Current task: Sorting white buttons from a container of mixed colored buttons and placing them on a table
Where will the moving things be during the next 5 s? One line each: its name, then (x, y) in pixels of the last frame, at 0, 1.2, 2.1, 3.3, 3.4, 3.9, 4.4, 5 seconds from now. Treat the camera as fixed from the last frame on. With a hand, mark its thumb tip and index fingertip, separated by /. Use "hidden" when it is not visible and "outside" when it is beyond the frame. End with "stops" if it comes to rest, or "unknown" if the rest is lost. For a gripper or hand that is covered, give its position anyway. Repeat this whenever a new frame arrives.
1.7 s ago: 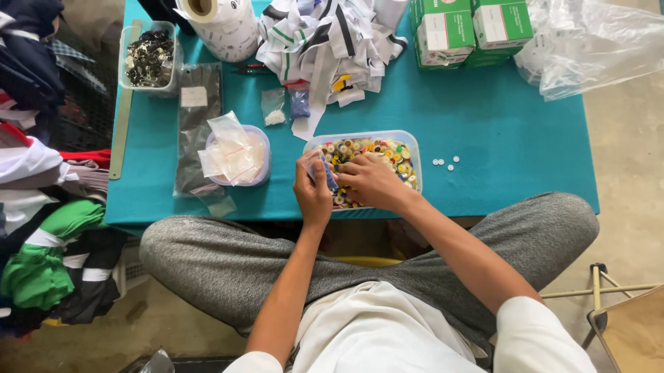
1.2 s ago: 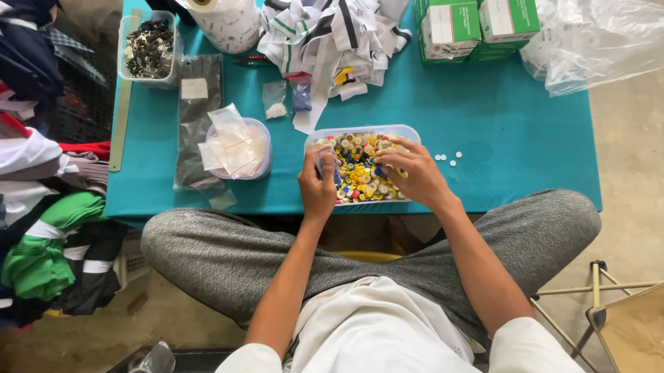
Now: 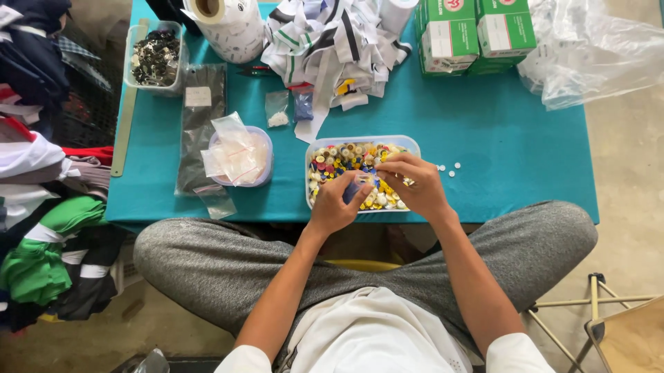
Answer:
small clear zip bag of blue buttons: (356, 186) (349, 175) (348, 183) (349, 175) (350, 175) (352, 175) (348, 175) (356, 189)
left hand: (372, 188)/(367, 179) (361, 182)/(352, 176) (368, 183)/(362, 173) (365, 182)/(353, 171) (362, 179)/(354, 170) (365, 187)/(351, 163) (360, 179)/(353, 167) (375, 191)/(369, 182)
right hand: (379, 171)/(373, 168) (380, 187)/(380, 183) (385, 179)/(378, 174) (381, 187)/(373, 177) (379, 185)/(375, 180) (381, 182)/(379, 179) (381, 178)/(380, 173) (373, 179)/(371, 176)

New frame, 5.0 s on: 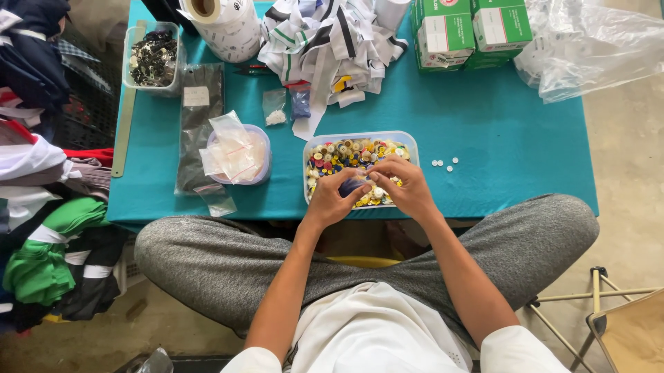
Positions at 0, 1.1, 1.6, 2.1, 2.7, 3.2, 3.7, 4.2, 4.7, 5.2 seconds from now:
small clear zip bag of blue buttons: (353, 184) (358, 176) (361, 179) (357, 175) (355, 181) (355, 180) (353, 178) (354, 175) (353, 177) (341, 173)
left hand: (371, 186)/(366, 177) (368, 184)/(364, 175) (371, 191)/(367, 178) (367, 185)/(364, 178) (368, 188)/(357, 188) (367, 187)/(366, 170) (369, 185)/(370, 160) (367, 181)/(366, 168) (371, 183)/(365, 168) (361, 171)/(351, 162)
right hand: (370, 174)/(367, 171) (374, 175)/(367, 170) (373, 177)/(369, 170) (370, 180)/(363, 171) (368, 180)/(359, 172) (368, 181)/(358, 172) (370, 178)/(362, 172) (370, 175)/(363, 170) (370, 175)/(363, 170) (371, 165)/(363, 158)

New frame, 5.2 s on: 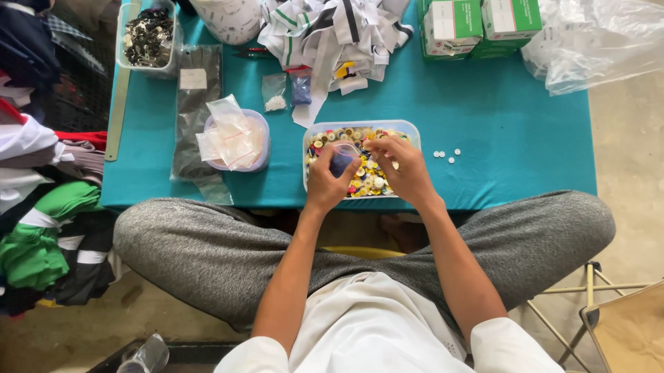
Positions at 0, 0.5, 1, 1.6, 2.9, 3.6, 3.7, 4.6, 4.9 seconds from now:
small clear zip bag of blue buttons: (341, 161) (323, 154) (327, 158) (352, 167) (331, 153) (336, 155) (336, 156) (352, 168) (342, 157)
left hand: (362, 159)/(351, 149) (337, 145)/(331, 142) (348, 148)/(334, 145) (372, 168)/(360, 154) (349, 147)/(335, 152) (354, 150)/(339, 149) (358, 151)/(342, 145) (369, 168)/(363, 158) (356, 155)/(353, 144)
right hand: (372, 153)/(364, 146) (343, 184)/(346, 179) (351, 182)/(351, 178) (377, 157)/(375, 147) (366, 156)/(363, 152) (386, 153)/(379, 150) (388, 152)/(380, 148) (380, 149)/(377, 144) (390, 162)/(383, 160)

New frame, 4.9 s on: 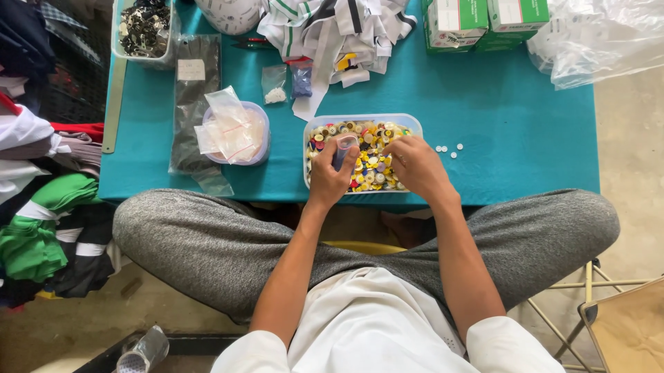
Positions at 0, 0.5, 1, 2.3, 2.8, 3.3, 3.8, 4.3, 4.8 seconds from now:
small clear zip bag of blue buttons: (343, 150) (344, 143) (345, 148) (355, 160) (356, 160) (357, 158) (346, 149) (345, 155) (355, 162)
left hand: (358, 147)/(355, 137) (354, 147)/(346, 138) (359, 150)/(347, 149) (375, 161)/(367, 151) (375, 164)/(369, 156) (375, 163)/(368, 157) (351, 146)/(355, 139) (364, 152)/(353, 147) (374, 166)/(364, 156)
right hand: (392, 156)/(385, 153) (388, 160)/(385, 156) (390, 152)/(381, 147) (365, 160)/(364, 151) (369, 157)/(365, 151) (370, 155)/(365, 151) (392, 143)/(385, 131) (380, 150)/(377, 147) (368, 149)/(363, 148)

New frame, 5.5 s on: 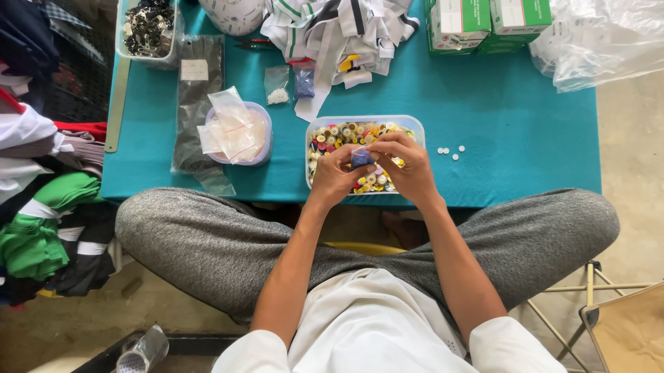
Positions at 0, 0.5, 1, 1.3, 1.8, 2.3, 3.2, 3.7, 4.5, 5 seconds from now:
small clear zip bag of blue buttons: (361, 157) (364, 157) (341, 149) (338, 150) (342, 152) (343, 151) (348, 155) (359, 164) (349, 145) (345, 153)
left hand: (379, 168)/(372, 151) (377, 168)/(373, 153) (362, 145)/(349, 142) (361, 148)/(342, 143) (365, 148)/(346, 144) (366, 149)/(349, 143) (370, 154)/(355, 144) (380, 167)/(371, 152) (367, 157)/(350, 139) (370, 156)/(353, 137)
right hand: (370, 153)/(366, 149) (375, 151)/(369, 145) (388, 141)/(383, 136) (386, 163)/(378, 152) (377, 156)/(373, 141) (389, 148)/(384, 131) (382, 153)/(375, 148) (381, 147)/(377, 143) (378, 172)/(380, 171) (377, 166)/(380, 166)

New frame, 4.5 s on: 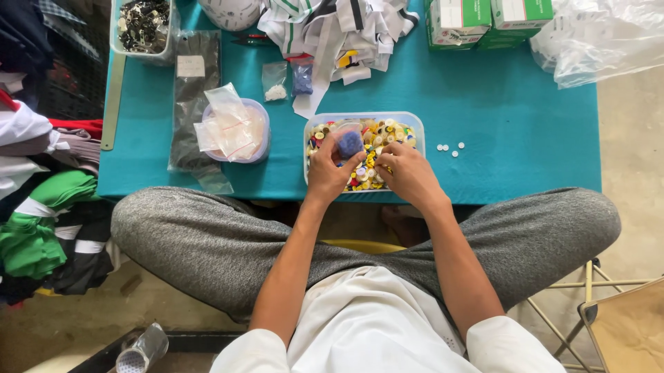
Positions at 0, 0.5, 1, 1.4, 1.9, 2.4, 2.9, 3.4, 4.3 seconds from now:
small clear zip bag of blue buttons: (349, 142) (344, 150) (357, 159) (361, 164) (350, 144) (339, 148) (338, 163) (332, 159) (330, 155)
left hand: (366, 154)/(350, 135) (369, 153)/(352, 134) (380, 162)/(367, 143) (381, 165)/(373, 149) (365, 152)/(349, 140) (355, 145)/(348, 139) (356, 155)/(352, 155) (348, 148)/(343, 153) (346, 142)/(343, 152)
right hand: (378, 169)/(379, 169) (377, 163)/(380, 163) (388, 144)/(385, 141) (377, 148)/(371, 148) (375, 150)/(368, 146) (364, 159)/(360, 154) (334, 165)/(313, 140) (332, 175)/(334, 161) (360, 172)/(356, 152)

